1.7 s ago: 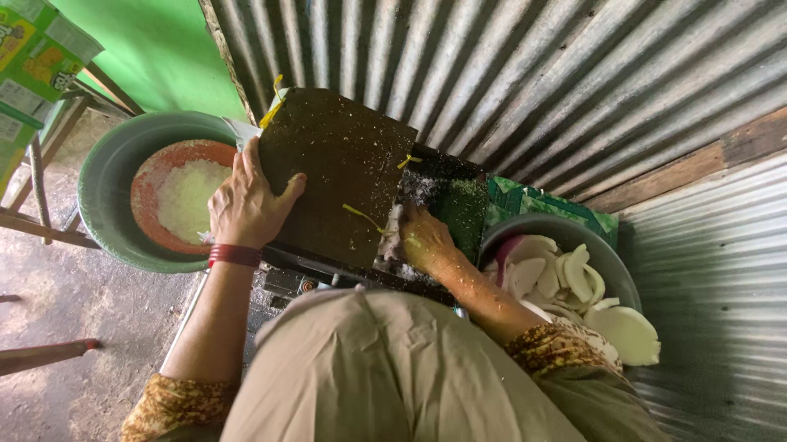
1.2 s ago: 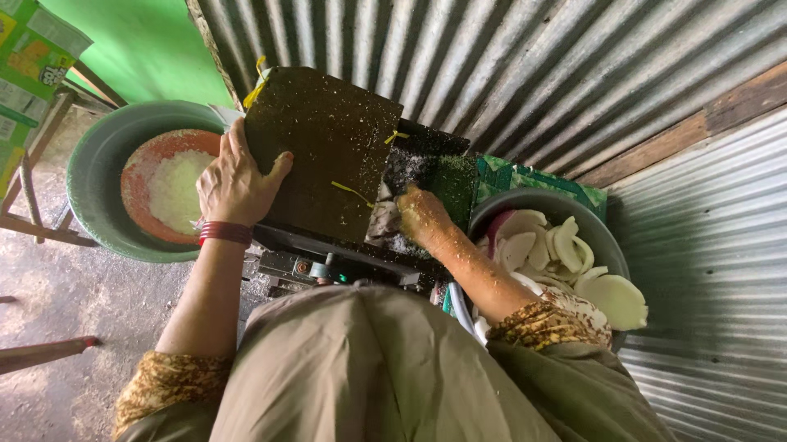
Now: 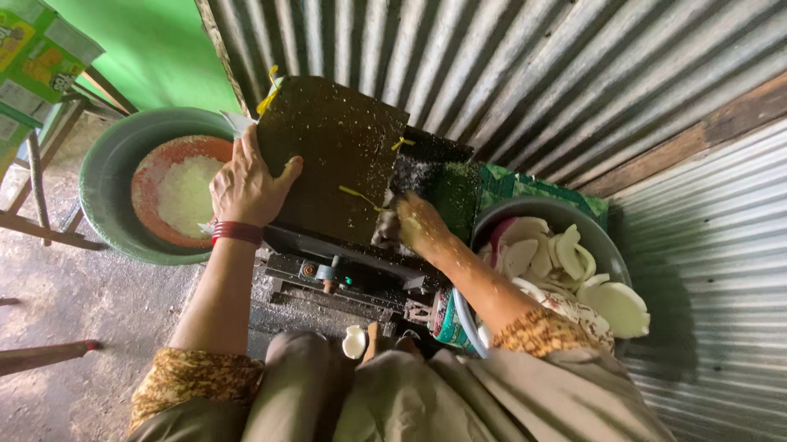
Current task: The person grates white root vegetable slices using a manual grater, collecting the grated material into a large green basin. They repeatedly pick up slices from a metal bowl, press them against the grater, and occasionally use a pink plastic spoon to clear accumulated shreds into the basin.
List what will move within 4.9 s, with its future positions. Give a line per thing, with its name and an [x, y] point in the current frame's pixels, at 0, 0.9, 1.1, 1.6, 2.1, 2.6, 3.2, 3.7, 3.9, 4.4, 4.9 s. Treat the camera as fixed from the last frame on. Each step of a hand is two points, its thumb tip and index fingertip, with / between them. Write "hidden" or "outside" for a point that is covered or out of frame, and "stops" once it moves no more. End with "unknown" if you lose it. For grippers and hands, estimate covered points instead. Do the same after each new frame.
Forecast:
large white vegetable slice: hidden hidden hidden hidden [564, 241] [579, 235] [417, 195] [407, 191] stops
right hand: [393, 220]/[393, 212] [391, 221]/[394, 226] [395, 219]/[398, 221] [521, 223]/[528, 216] [588, 240]/[596, 237] [591, 246]/[606, 233] [435, 216]/[416, 197] [429, 213]/[411, 182] [426, 220]/[414, 185] [413, 217]/[400, 182] [408, 221]/[400, 184]

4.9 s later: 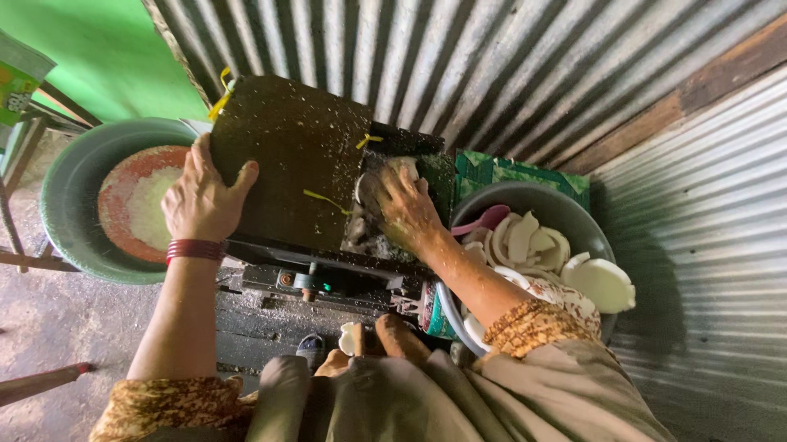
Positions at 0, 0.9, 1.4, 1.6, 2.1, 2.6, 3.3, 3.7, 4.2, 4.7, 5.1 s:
large white vegetable slice: [380, 188] [379, 187] [375, 190] [373, 192] [371, 193] [377, 196] [373, 194] [373, 197] [379, 209] [373, 212] [371, 213]
right hand: [386, 216]/[374, 179] [385, 216]/[367, 187] [378, 223]/[371, 185] [381, 218]/[370, 186] [378, 214]/[372, 175] [379, 219]/[396, 203] [366, 212]/[374, 209] [371, 204]/[379, 194] [409, 220]/[409, 213] [386, 223]/[389, 199] [371, 218]/[377, 194]

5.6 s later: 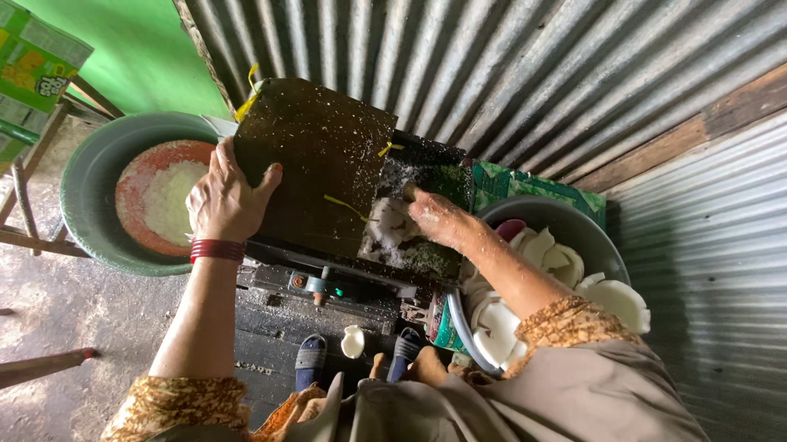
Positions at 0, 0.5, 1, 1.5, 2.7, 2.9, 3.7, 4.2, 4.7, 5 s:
dark brown grater lid: [311, 168] [313, 167] [313, 167] [313, 168] [314, 159] [296, 161] [309, 160] stops
white vegetable slice: hidden hidden hidden hidden hidden [536, 253] [557, 239] [399, 200] [389, 201] [385, 203]
right hand: [408, 220]/[399, 213] [387, 223]/[383, 206] [387, 238]/[386, 216] [410, 225]/[406, 218] [388, 223]/[387, 223] [460, 202]/[459, 206] [549, 232]/[547, 220] [411, 213]/[404, 185] [411, 213]/[408, 206] [393, 217]/[392, 201]

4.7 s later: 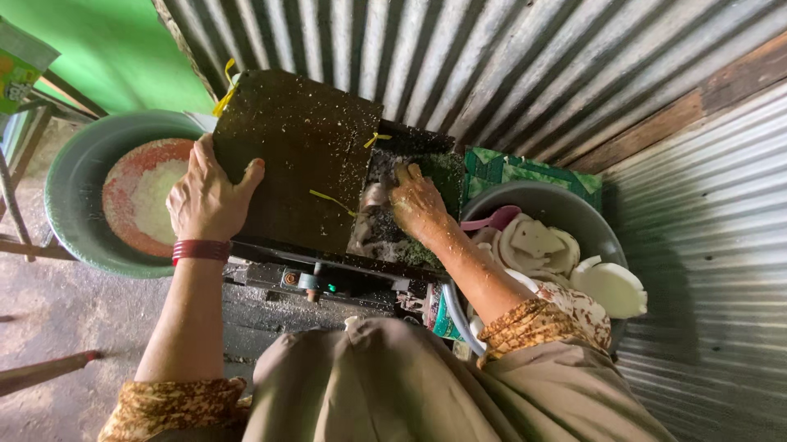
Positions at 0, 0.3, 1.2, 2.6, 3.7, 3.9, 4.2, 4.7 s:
white vegetable slice: hidden hidden hidden [541, 239] [546, 220] [547, 200] [409, 207] [376, 205]
right hand: [402, 205]/[399, 199] [385, 210]/[382, 194] [394, 206]/[394, 206] [459, 189]/[459, 181] [544, 212]/[548, 204] [558, 203]/[558, 179] [419, 204]/[406, 178] [395, 217]/[383, 199]

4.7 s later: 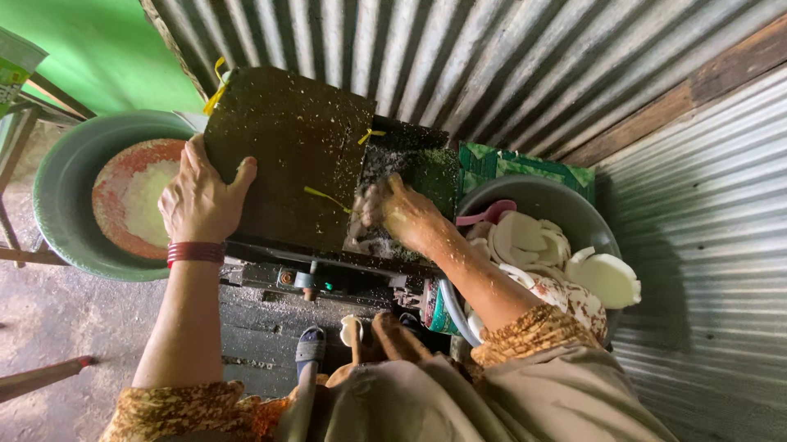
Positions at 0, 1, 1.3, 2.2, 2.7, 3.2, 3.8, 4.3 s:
white vegetable slice: [373, 204] [372, 229] [363, 229] [370, 203] [370, 205] [371, 205] [367, 211] [367, 211]
right hand: [391, 216]/[380, 198] [398, 239]/[384, 228] [378, 237]/[370, 220] [389, 213]/[387, 194] [393, 215]/[388, 198] [385, 217]/[387, 198] [367, 222]/[379, 215] [389, 222]/[388, 221]

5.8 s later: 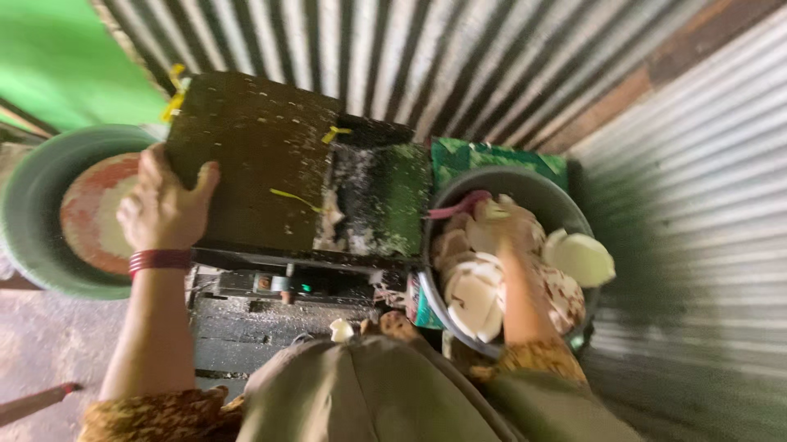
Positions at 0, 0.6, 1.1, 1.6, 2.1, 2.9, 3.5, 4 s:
white vegetable slice: [493, 215] [355, 184] [345, 194] [343, 202] [343, 199] [343, 203] [342, 206] [341, 209]
left hand: [214, 168]/[162, 151] [213, 170]/[163, 155] [213, 173]/[163, 130] [277, 202]/[248, 160] [296, 223]/[270, 178] [306, 223]/[279, 171] stops
right hand: [501, 209]/[506, 189] [371, 188]/[362, 165] [377, 208]/[368, 201] [366, 214]/[361, 210] [363, 210]/[365, 202] [346, 220]/[344, 197] [353, 216]/[355, 206] [351, 213]/[349, 207]

